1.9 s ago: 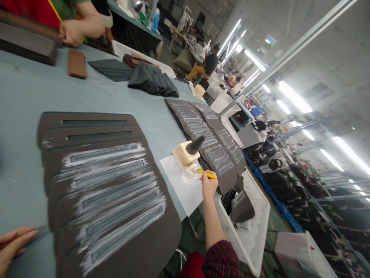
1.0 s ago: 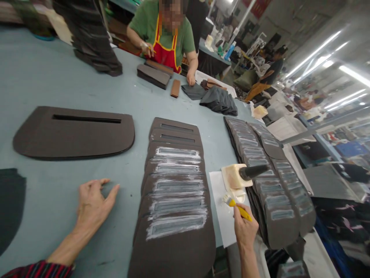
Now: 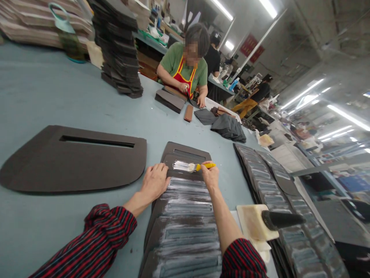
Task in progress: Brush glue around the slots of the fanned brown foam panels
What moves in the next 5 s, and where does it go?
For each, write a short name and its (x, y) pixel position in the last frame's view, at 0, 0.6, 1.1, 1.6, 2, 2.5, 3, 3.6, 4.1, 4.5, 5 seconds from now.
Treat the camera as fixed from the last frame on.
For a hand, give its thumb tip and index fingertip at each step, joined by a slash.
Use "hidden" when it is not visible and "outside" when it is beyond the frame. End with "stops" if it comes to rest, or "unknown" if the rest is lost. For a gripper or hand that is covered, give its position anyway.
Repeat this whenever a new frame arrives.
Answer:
yellow-handled glue brush: (201, 167) (214, 169) (217, 170) (196, 162) (217, 172) (179, 169) (212, 173) (221, 175) (224, 174) (188, 151) (194, 152)
left hand: (169, 177)/(169, 170) (170, 176)/(169, 170) (171, 176)/(170, 170) (170, 176)/(170, 170) (169, 175)/(169, 170) (163, 188)/(166, 181) (165, 187)/(166, 182) (171, 188)/(169, 179) (171, 182)/(169, 177) (171, 162)/(172, 161) (170, 163)/(171, 161)
right hand: (204, 166)/(202, 166) (212, 167)/(210, 167) (218, 169)/(216, 169) (192, 162)/(191, 162) (216, 170)/(215, 170) (185, 167)/(184, 167) (218, 171)/(215, 171) (222, 176)/(220, 175) (222, 173)/(219, 172) (192, 151)/(189, 150) (199, 153)/(197, 153)

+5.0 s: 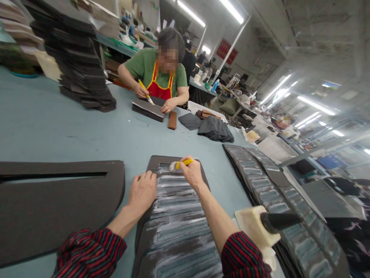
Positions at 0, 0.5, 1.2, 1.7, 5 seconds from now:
yellow-handled glue brush: (182, 164) (208, 169) (190, 165) (188, 163) hidden
left hand: (156, 181)/(157, 179) (158, 181)/(157, 177) (152, 183)/(156, 178) (154, 180)/(155, 178) outside
right hand: (187, 164)/(185, 164) (210, 167)/(208, 167) (189, 164)/(187, 164) (187, 162)/(185, 162) unknown

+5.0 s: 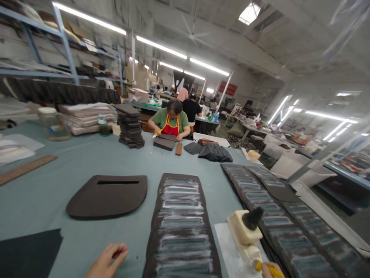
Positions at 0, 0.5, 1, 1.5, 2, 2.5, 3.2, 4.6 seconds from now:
yellow-handled glue brush: hidden (183, 179) (188, 175) (181, 176) (193, 176) (180, 167) (185, 170) (176, 167)
left hand: (131, 244)/(129, 248) (162, 187)/(164, 185) (160, 182)/(163, 182) (161, 181)/(164, 181) (161, 181)/(164, 181) (163, 179)/(166, 178) stops

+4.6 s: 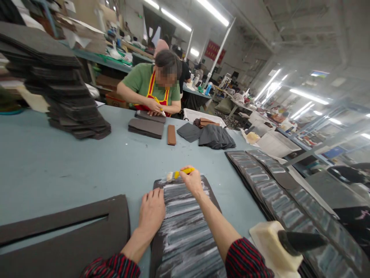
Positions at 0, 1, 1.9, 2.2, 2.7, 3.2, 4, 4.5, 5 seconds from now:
yellow-handled glue brush: (180, 173) (171, 185) (204, 183) (176, 190) (185, 192) (218, 189) (203, 205) (177, 219) (207, 217)
left hand: (162, 199)/(164, 190) (158, 204)/(162, 198) (158, 207)/(160, 199) (159, 208)/(159, 202) (157, 214)/(162, 207) (155, 220)/(162, 210) (156, 223)/(162, 211) (164, 235)/(165, 225) (161, 241)/(163, 232)
right hand: (184, 173)/(183, 172) (175, 184)/(173, 183) (203, 183)/(202, 183) (182, 190)/(180, 188) (188, 193)/(187, 191) (218, 188)/(216, 187) (204, 207)/(203, 205) (184, 218)/(181, 215) (209, 218)/(207, 216)

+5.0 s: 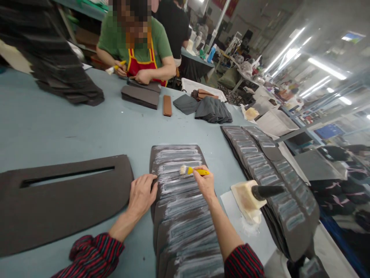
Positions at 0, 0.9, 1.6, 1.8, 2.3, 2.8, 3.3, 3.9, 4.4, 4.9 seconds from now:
yellow-handled glue brush: (194, 171) (212, 171) (209, 184) (214, 182) (212, 181) (174, 206) (216, 194) (226, 204) (203, 214) (230, 209)
left hand: (157, 184)/(159, 180) (153, 195)/(159, 186) (162, 210)/(163, 198) (163, 210)/(162, 199) (163, 210)/(162, 199) (162, 224)/(165, 214) (160, 225)/(166, 214) (159, 225)/(165, 215) (165, 240)/(170, 228) (164, 240)/(170, 227)
right hand: (196, 171)/(194, 170) (216, 170)/(215, 170) (209, 185)/(208, 184) (216, 183)/(215, 182) (215, 181)/(213, 181) (179, 207)/(176, 205) (217, 196)/(214, 194) (228, 205)/(226, 204) (207, 215)/(205, 212) (228, 211)/(225, 210)

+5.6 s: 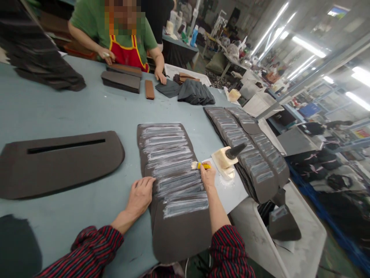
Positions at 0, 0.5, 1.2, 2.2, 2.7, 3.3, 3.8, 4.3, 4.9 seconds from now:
yellow-handled glue brush: (201, 166) (167, 176) (198, 174) (230, 214) (230, 211) (228, 211) (231, 207) (233, 204) (191, 206)
fanned stack of glued brown foam panels: (172, 171) (172, 171) (172, 171) (174, 174) (175, 175) (178, 177) (181, 182) (184, 186) (185, 188)
left hand: (151, 186)/(157, 179) (155, 201)/(160, 192) (155, 199)/(159, 191) (166, 234)/(168, 219) (163, 229)/(153, 220) (163, 231)/(149, 222) (168, 248)/(159, 233) (166, 243)/(159, 234) (169, 227)/(165, 218)
right hand: (203, 165)/(202, 165) (167, 175)/(165, 176) (200, 175)/(199, 174) (218, 215)/(219, 211) (216, 216)/(219, 211) (220, 218)/(219, 212) (221, 216)/(220, 209) (224, 210)/(221, 203) (195, 205)/(193, 203)

